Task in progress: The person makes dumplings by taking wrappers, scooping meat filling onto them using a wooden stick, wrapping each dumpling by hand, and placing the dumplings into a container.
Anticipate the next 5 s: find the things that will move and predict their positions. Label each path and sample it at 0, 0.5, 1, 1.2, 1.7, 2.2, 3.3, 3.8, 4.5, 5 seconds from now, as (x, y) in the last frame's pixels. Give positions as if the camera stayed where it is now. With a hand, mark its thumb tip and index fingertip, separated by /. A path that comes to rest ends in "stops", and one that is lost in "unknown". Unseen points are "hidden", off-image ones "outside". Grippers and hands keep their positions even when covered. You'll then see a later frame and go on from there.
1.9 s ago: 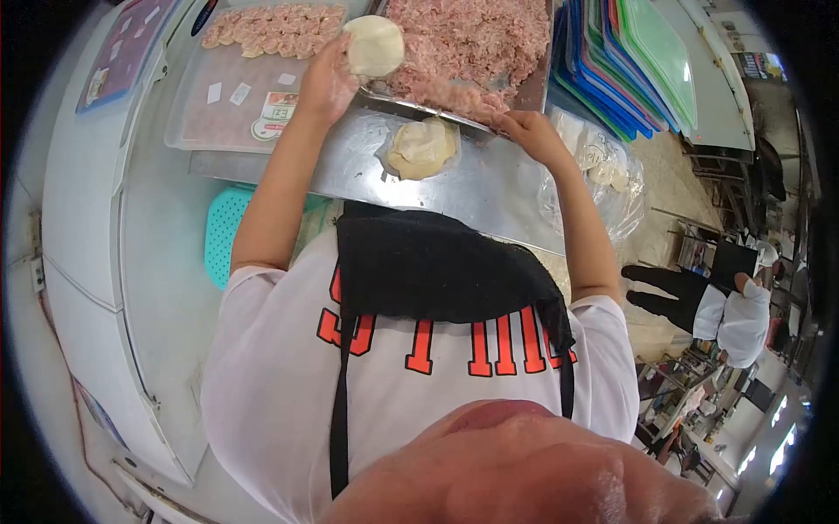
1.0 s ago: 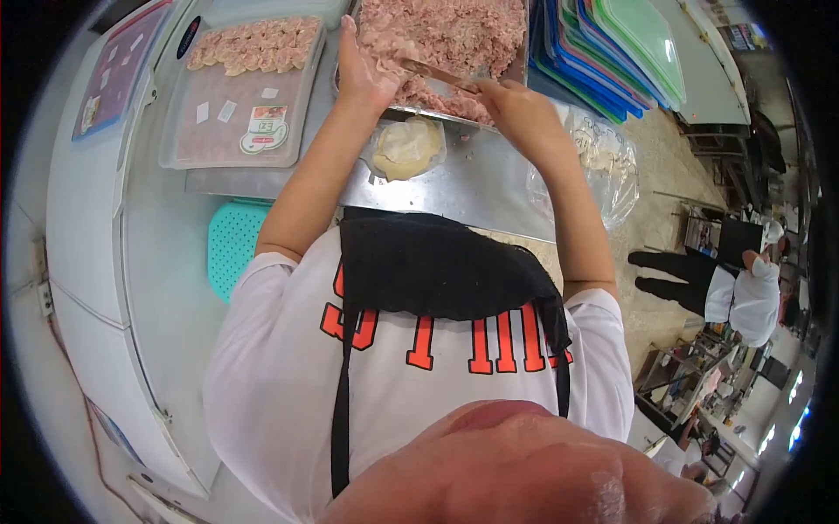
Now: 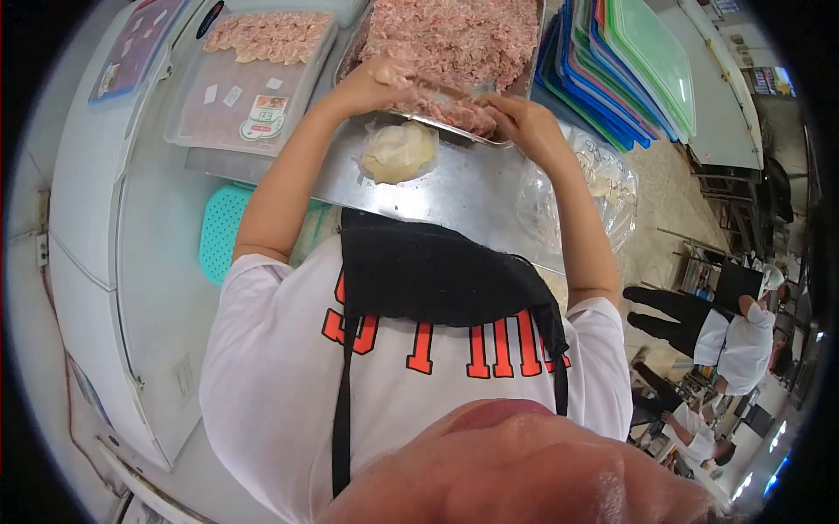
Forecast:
wooden filling stick: (448, 90) (486, 89) (441, 77) (493, 91) (464, 105) (436, 97) (431, 103) (434, 102) (467, 93) (429, 110)
dumpling wrapper with meat filling: (392, 73) (396, 65) (406, 67) (419, 69) (425, 85) (375, 75) (228, 45) hidden hidden hidden
left hand: (418, 99)/(414, 78) (414, 78)/(417, 29) (434, 82)/(432, 63) (436, 87)/(437, 59) (445, 108)/(439, 85) (396, 91)/(391, 57) (243, 50)/(232, 22) (367, 126)/(374, 104) (409, 154)/(407, 140) (404, 146)/(409, 133)
right hand: (486, 114)/(478, 95) (518, 108)/(513, 98) (485, 108)/(483, 91) (524, 116)/(523, 106) (517, 135)/(511, 116) (477, 128)/(476, 109) (455, 132)/(459, 137) (458, 121)/(463, 118) (491, 102)/(498, 101) (453, 114)/(459, 114)

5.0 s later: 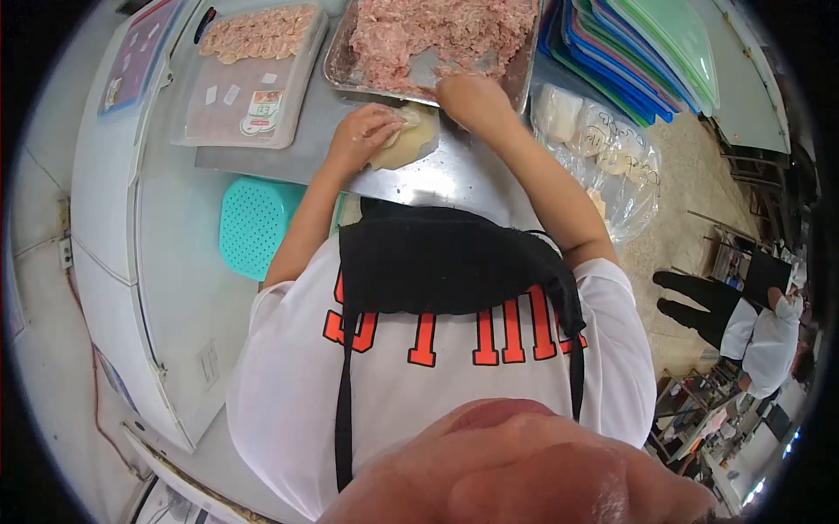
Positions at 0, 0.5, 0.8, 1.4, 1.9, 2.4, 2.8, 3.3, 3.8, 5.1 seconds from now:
wooden filling stick: (422, 89) (424, 91) (397, 88) (407, 83) (402, 50) (399, 58) (454, 56) (451, 71) (491, 75) (387, 88)
dumpling wrapper with meat filling: (405, 123) (397, 123) (384, 116) (372, 129) (373, 42) (384, 36) (392, 40) (403, 64) (411, 68) (208, 77)
left hand: (396, 128)/(401, 114) (388, 127)/(395, 118) (374, 113)/(378, 108) (372, 108)/(394, 110) (316, 25)/(368, 13) (322, 6)/(381, 2) (410, 41)/outside (420, 79)/(418, 58) (431, 79)/(426, 27) (218, 78)/(207, 64)
right hand: (448, 90)/(455, 90) (438, 93)/(457, 96) (410, 88)/(431, 91) (422, 86)/(433, 91) (437, 68)/(436, 47) (456, 79)/(452, 63) (497, 79)/(489, 67) (499, 95)/(491, 74) (536, 103)/(528, 91) (396, 116)/(407, 103)

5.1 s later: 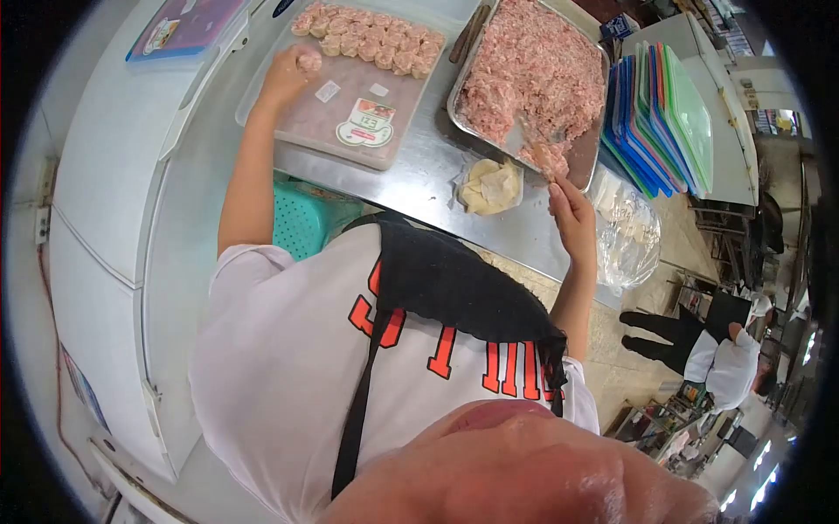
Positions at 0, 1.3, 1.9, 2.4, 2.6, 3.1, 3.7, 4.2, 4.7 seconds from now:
wooden filling stick: (540, 157) (568, 143) (555, 163) (542, 152) (557, 162) (533, 153) (510, 148) (541, 101) (555, 140)
dumpling wrapper with meat filling: hidden (522, 186) (521, 182) (503, 170) (510, 169) (480, 165) (462, 172) (528, 105) (519, 104)
left hand: (321, 67)/(309, 44) (512, 205)/(523, 190) (516, 174)/(511, 170) (496, 156)/(493, 149) (503, 161)/(500, 151) (471, 162)/(468, 155) (463, 156)/(473, 155) (506, 73)/(529, 79) (498, 58)/(534, 80)
right hand: (550, 185)/(549, 173) (594, 161)/(596, 160) (573, 178)/(571, 178) (563, 159)/(561, 159) (581, 170)/(581, 170) (557, 167)/(560, 169) (523, 150)/(529, 155) (560, 137)/(555, 133) (581, 169)/(583, 159)

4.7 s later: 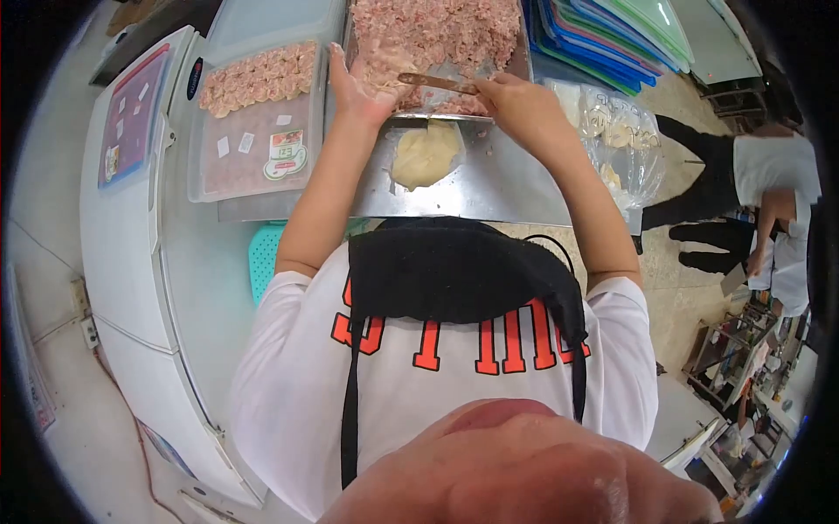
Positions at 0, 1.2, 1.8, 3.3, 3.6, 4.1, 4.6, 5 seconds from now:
wooden filling stick: (437, 83) (393, 74) (429, 91) (416, 81) (414, 62) (472, 54) (466, 55) (471, 50)
dumpling wrapper with meat filling: (383, 68) (367, 66) (396, 77) (361, 82) (347, 81) (229, 114) (202, 112) (201, 118)
left hand: (335, 42)/(388, 36) (397, 80)/(395, 57) (418, 93)/(416, 62) (387, 98)/(384, 69) (370, 94)/(366, 62) (247, 111)/(235, 99) (206, 103)/(184, 101) (206, 110)/(192, 108)
right hand: (482, 97)/(483, 85) (449, 103)/(448, 83) (479, 110)/(470, 97) (474, 96)/(473, 82) (458, 89)/(456, 76) (469, 76)/(462, 77) (475, 71)/(465, 77) (480, 73)/(470, 74)

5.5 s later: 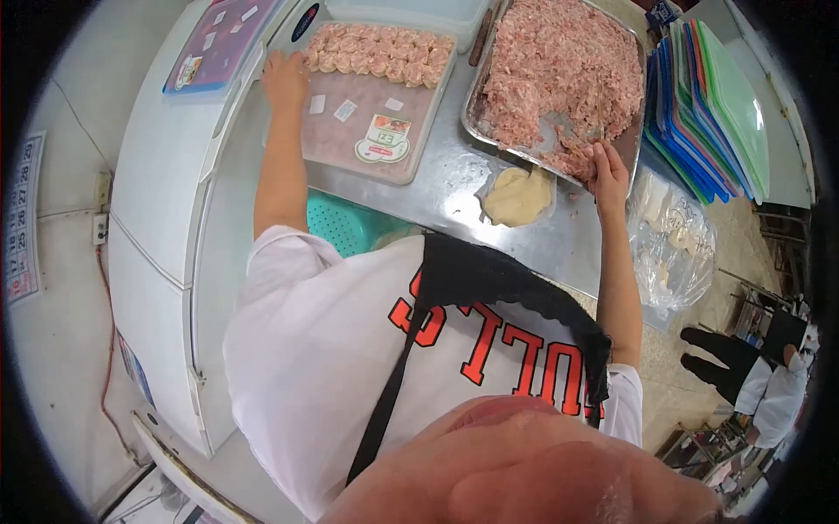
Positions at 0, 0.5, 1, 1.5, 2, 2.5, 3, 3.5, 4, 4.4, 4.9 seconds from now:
wooden filling stick: (602, 123) (597, 123) (582, 177) (553, 159) (541, 148) (563, 143) (597, 143) (615, 148) (610, 147) (602, 148) (611, 147)
dumpling wrapper with meat filling: hidden hidden hidden hidden hidden (525, 233) (525, 233) (528, 241) (530, 178) (534, 187) (547, 123)
round dumpling wrapper: hidden hidden hidden (532, 190) (530, 179) (556, 176) (547, 183) (547, 202) (547, 202) hidden hidden
left hand: (303, 69)/(300, 52) (414, 104)/(407, 76) (515, 210)/(522, 195) (529, 178)/(530, 172) (532, 161)/(537, 163) (557, 161)/(558, 164) (560, 195)/(562, 177) (528, 241)/(533, 234) (543, 198)/(545, 172) (534, 205)/(537, 183) (549, 110)/(563, 103)
right hand: (597, 141)/(589, 136) (610, 149)/(607, 143) (603, 190)/(605, 190) (573, 164)/(583, 170) (553, 150)/(556, 155) (578, 152)/(572, 160) (614, 154)/(596, 163) (629, 159)/(614, 174) (621, 155)/(610, 176) (617, 157)/(609, 179) (620, 161)/(595, 165)

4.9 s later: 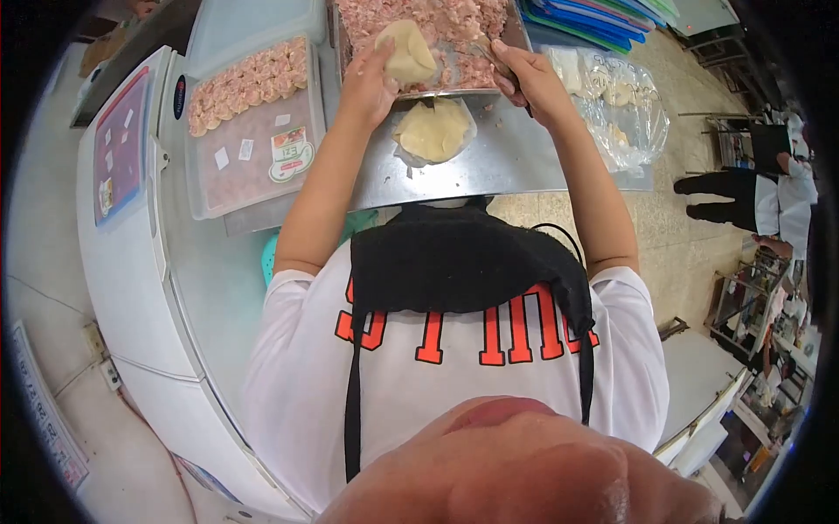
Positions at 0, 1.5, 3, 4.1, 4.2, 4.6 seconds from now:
wooden filling stick: (480, 38) (500, 49) (505, 57) (498, 53) (509, 34) (446, 59)
dumpling wrapper with meat filling: (406, 52) (415, 42) (460, 56) (445, 50) (430, 53) (330, 80)
left hand: (397, 39)/(410, 27) (388, 15)/(410, 9) (493, 64)/(475, 44) (478, 62)/(453, 38) (467, 61)/(436, 35) (359, 90)/(338, 66)
right hand: (495, 44)/(476, 63) (542, 60)/(528, 46) (548, 64)/(531, 54) (554, 62)/(542, 51) (557, 52)/(542, 43) (488, 72)/(477, 59)

